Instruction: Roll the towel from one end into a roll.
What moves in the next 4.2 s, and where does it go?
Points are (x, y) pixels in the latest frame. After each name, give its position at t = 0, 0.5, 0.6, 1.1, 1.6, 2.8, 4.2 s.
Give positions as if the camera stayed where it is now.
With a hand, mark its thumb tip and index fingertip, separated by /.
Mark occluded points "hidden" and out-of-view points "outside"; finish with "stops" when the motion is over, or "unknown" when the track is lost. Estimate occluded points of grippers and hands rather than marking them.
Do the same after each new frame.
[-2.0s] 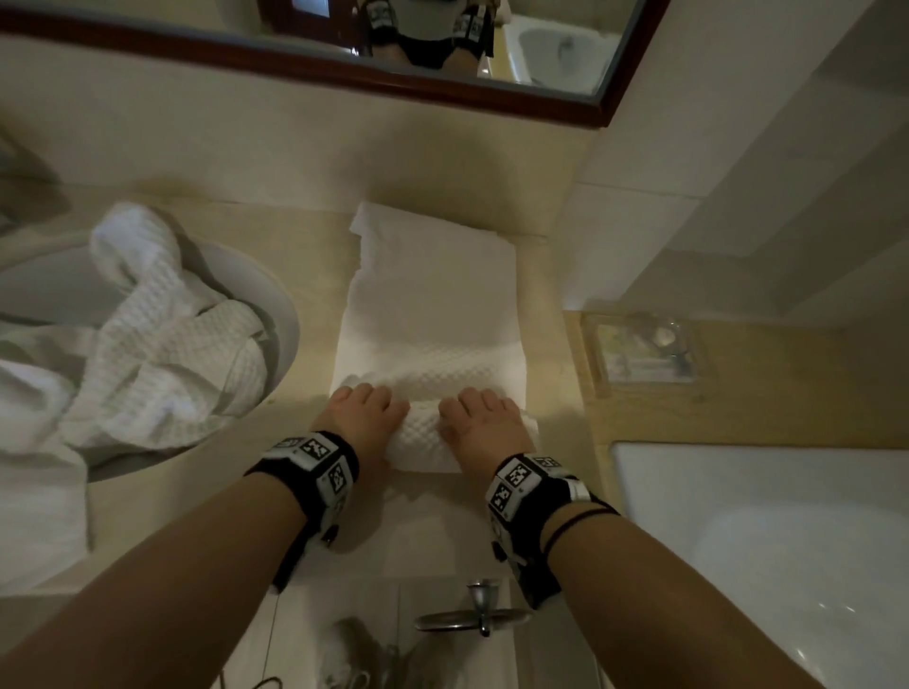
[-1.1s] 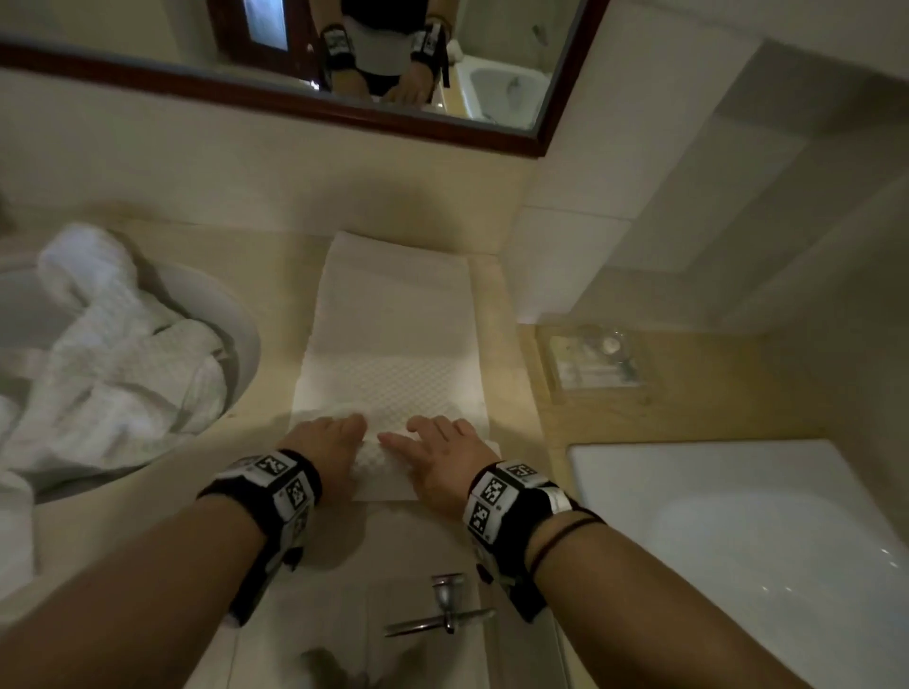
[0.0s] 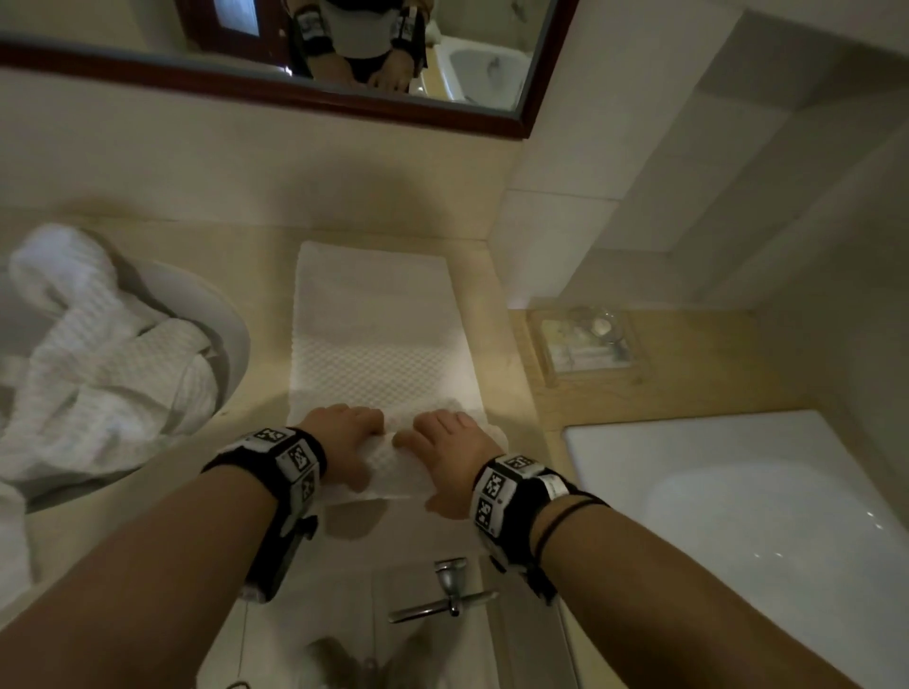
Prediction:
white textured towel: (384, 374) (379, 363) (381, 361) (382, 350) (385, 358) (377, 372) (395, 414)
left hand: (372, 479)/(382, 432) (373, 478)/(386, 405) (367, 462)/(380, 404) (363, 426)/(366, 380) (356, 445)/(374, 371) (361, 431)/(364, 388) (381, 461)/(388, 381)
right hand: (425, 494)/(396, 428) (417, 460)/(391, 419) (414, 442)/(388, 410) (419, 424)/(398, 381) (417, 409)/(397, 379) (404, 428)/(383, 362) (415, 467)/(391, 397)

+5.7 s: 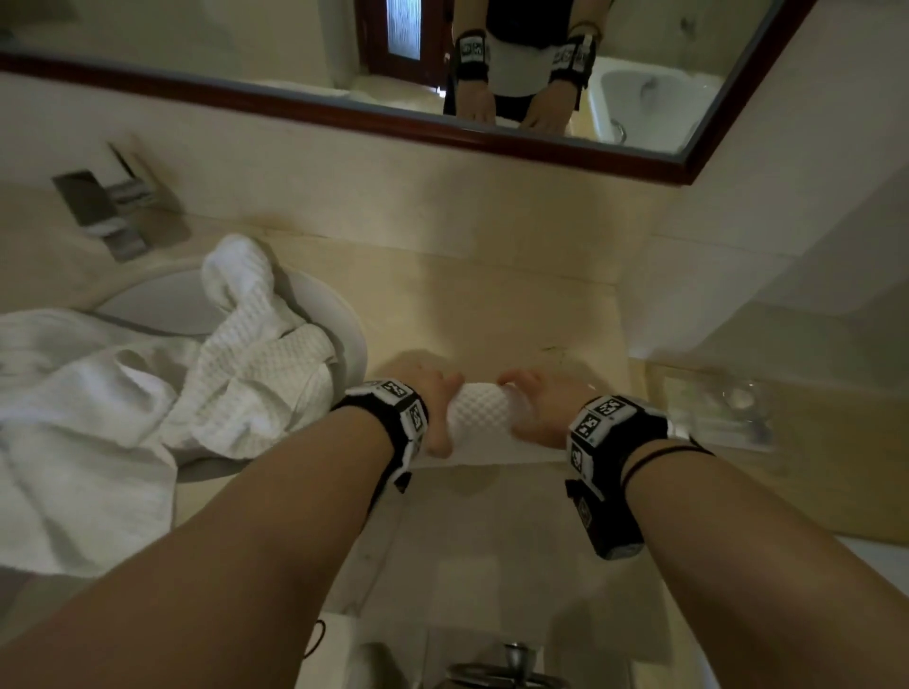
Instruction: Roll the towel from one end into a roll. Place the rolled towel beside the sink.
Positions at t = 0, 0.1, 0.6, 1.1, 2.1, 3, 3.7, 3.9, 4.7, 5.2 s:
white textured towel: (481, 420) (472, 430) (463, 438) (366, 409) outside (36, 172) (47, 220) (45, 214) (32, 204) (32, 204)
left hand: (445, 451)/(455, 400) (436, 453)/(448, 407) (420, 478)/(444, 384) (276, 450)/(332, 349) outside outside outside outside outside (26, 375)/(48, 316)
right hand: (510, 426)/(497, 374) (500, 451)/(486, 382) (495, 473)/(480, 399) (396, 458)/(379, 364) outside outside outside (8, 217)/outside outside (130, 418)/(153, 335)

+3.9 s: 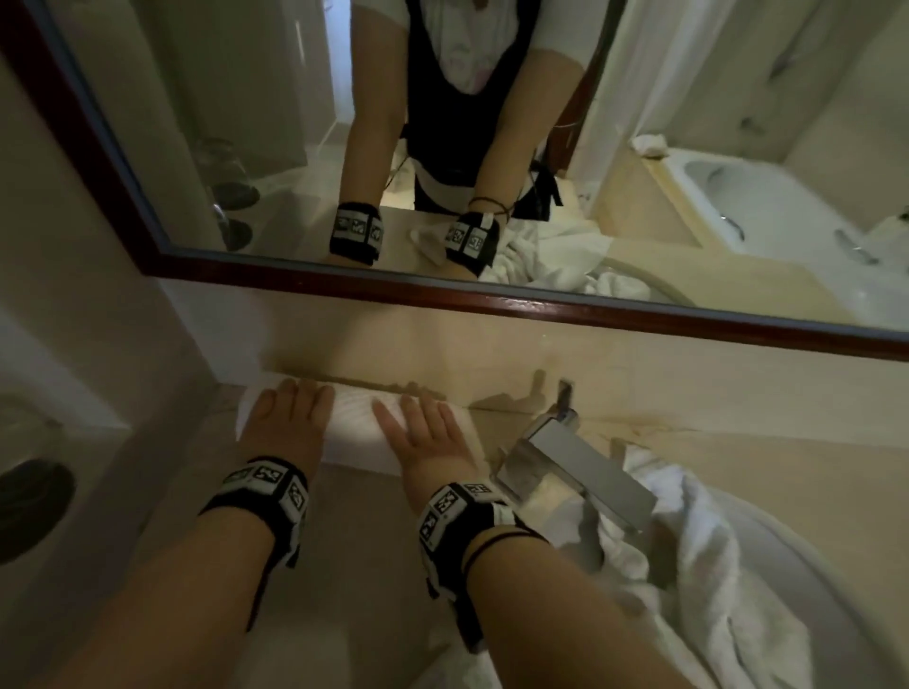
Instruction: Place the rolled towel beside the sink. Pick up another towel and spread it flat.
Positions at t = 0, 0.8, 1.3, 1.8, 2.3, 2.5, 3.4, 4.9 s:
white textured towel: (355, 426) (340, 414) stops
white textured towel: (710, 575) (710, 575) (710, 575) (710, 575) (655, 572) (664, 571) outside outside
left hand: (310, 453)/(314, 388) (464, 623)/(455, 525) outside (698, 668)/(659, 619) (636, 569)/(601, 525) (657, 557)/(592, 505) outside outside
right hand: (405, 472)/(377, 398) (596, 664)/(568, 544) outside outside/(783, 604) (682, 556)/(719, 502) (703, 548)/(698, 522) outside outside

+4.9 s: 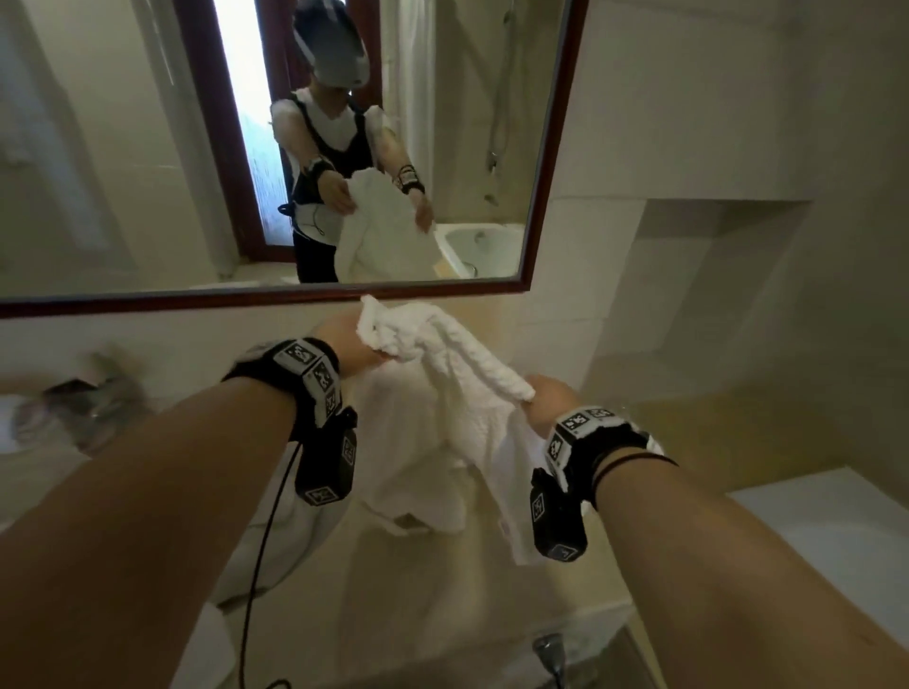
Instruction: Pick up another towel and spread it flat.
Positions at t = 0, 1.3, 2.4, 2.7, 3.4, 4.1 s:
white textured towel: (440, 419) (425, 465) (402, 439) (404, 439) (413, 426) (415, 424)
left hand: (385, 364)/(373, 338) (375, 411)/(380, 404) (351, 420)/(314, 399) (339, 414)/(318, 414) (364, 418)/(324, 413) (386, 497)/(370, 468)
right hand: (521, 405)/(516, 402) (461, 378)/(462, 376) (456, 396)/(455, 397) (467, 384)/(457, 380) (474, 404)/(511, 396) (497, 432)/(494, 402)

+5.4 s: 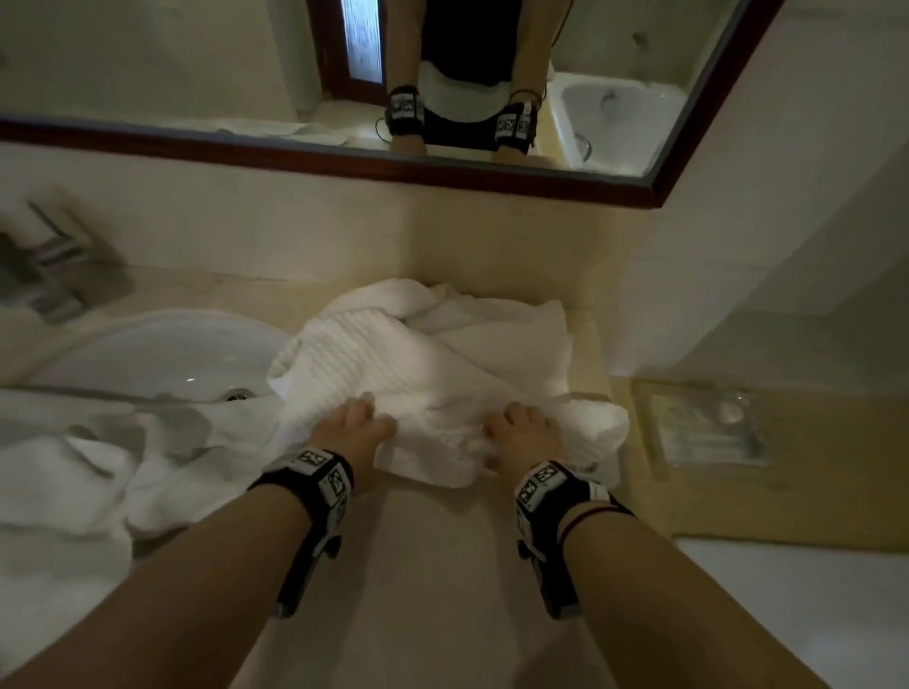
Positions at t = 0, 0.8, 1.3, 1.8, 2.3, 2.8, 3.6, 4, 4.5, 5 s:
white textured towel: (433, 386) (386, 517) (417, 528) (457, 494) (465, 452) (439, 420) (441, 414) (459, 412) (456, 423) (462, 433)
left hand: (381, 471)/(395, 417) (282, 599)/(270, 533) (319, 513)/(318, 480) (446, 467)/(452, 439) (387, 356)/(385, 338) (379, 329)/(381, 303) (356, 342)/(359, 300) (417, 385)/(423, 324) (416, 399)/(408, 323) (426, 405)/(421, 325)
right hand: (485, 459)/(487, 423) (418, 577)/(444, 604) (549, 528)/(565, 505) (572, 460)/(570, 437) (577, 373)/(588, 352) (512, 335)/(527, 311) (561, 367)/(576, 354) (571, 349)/(584, 346) (508, 381)/(528, 345) (526, 397)/(549, 353)

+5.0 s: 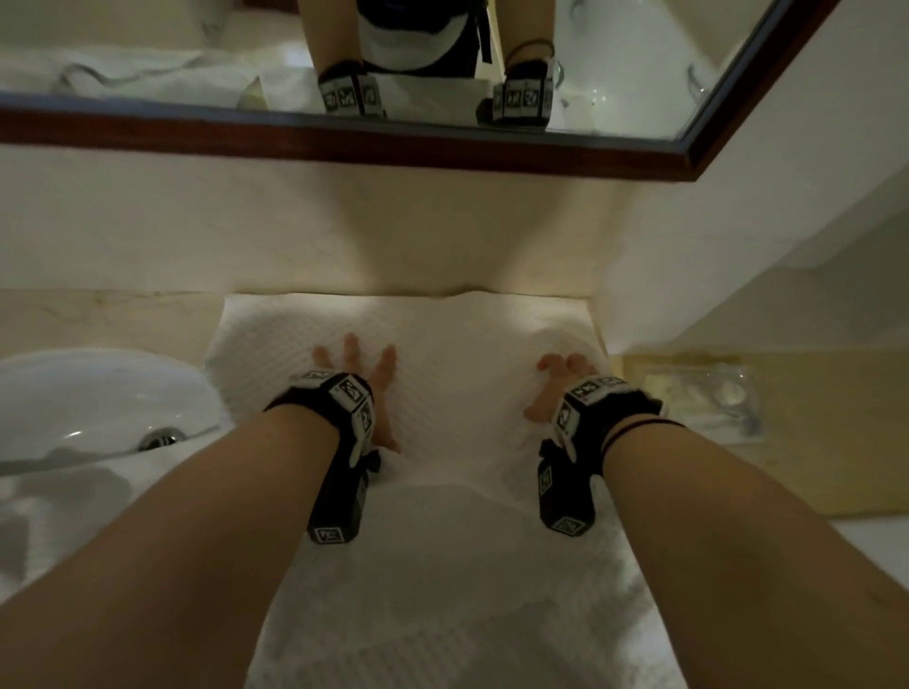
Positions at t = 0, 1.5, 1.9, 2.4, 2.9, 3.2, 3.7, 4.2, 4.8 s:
white textured towel: (447, 476) (402, 545) (409, 592) (392, 638) (422, 662) (447, 638) (435, 651) (437, 550) (456, 461)
left hand: (401, 448)/(385, 341) (297, 457)/(258, 386) (223, 674)/(175, 583) outside outside outside/(317, 673) outside/(294, 662) (417, 560)/(412, 478) (391, 385)/(364, 330)
right hand: (522, 425)/(543, 361) (461, 458)/(471, 397) (416, 643)/(426, 576) outside/(465, 666) outside outside outside/(604, 657) (532, 506)/(564, 449) (536, 363)/(565, 317)

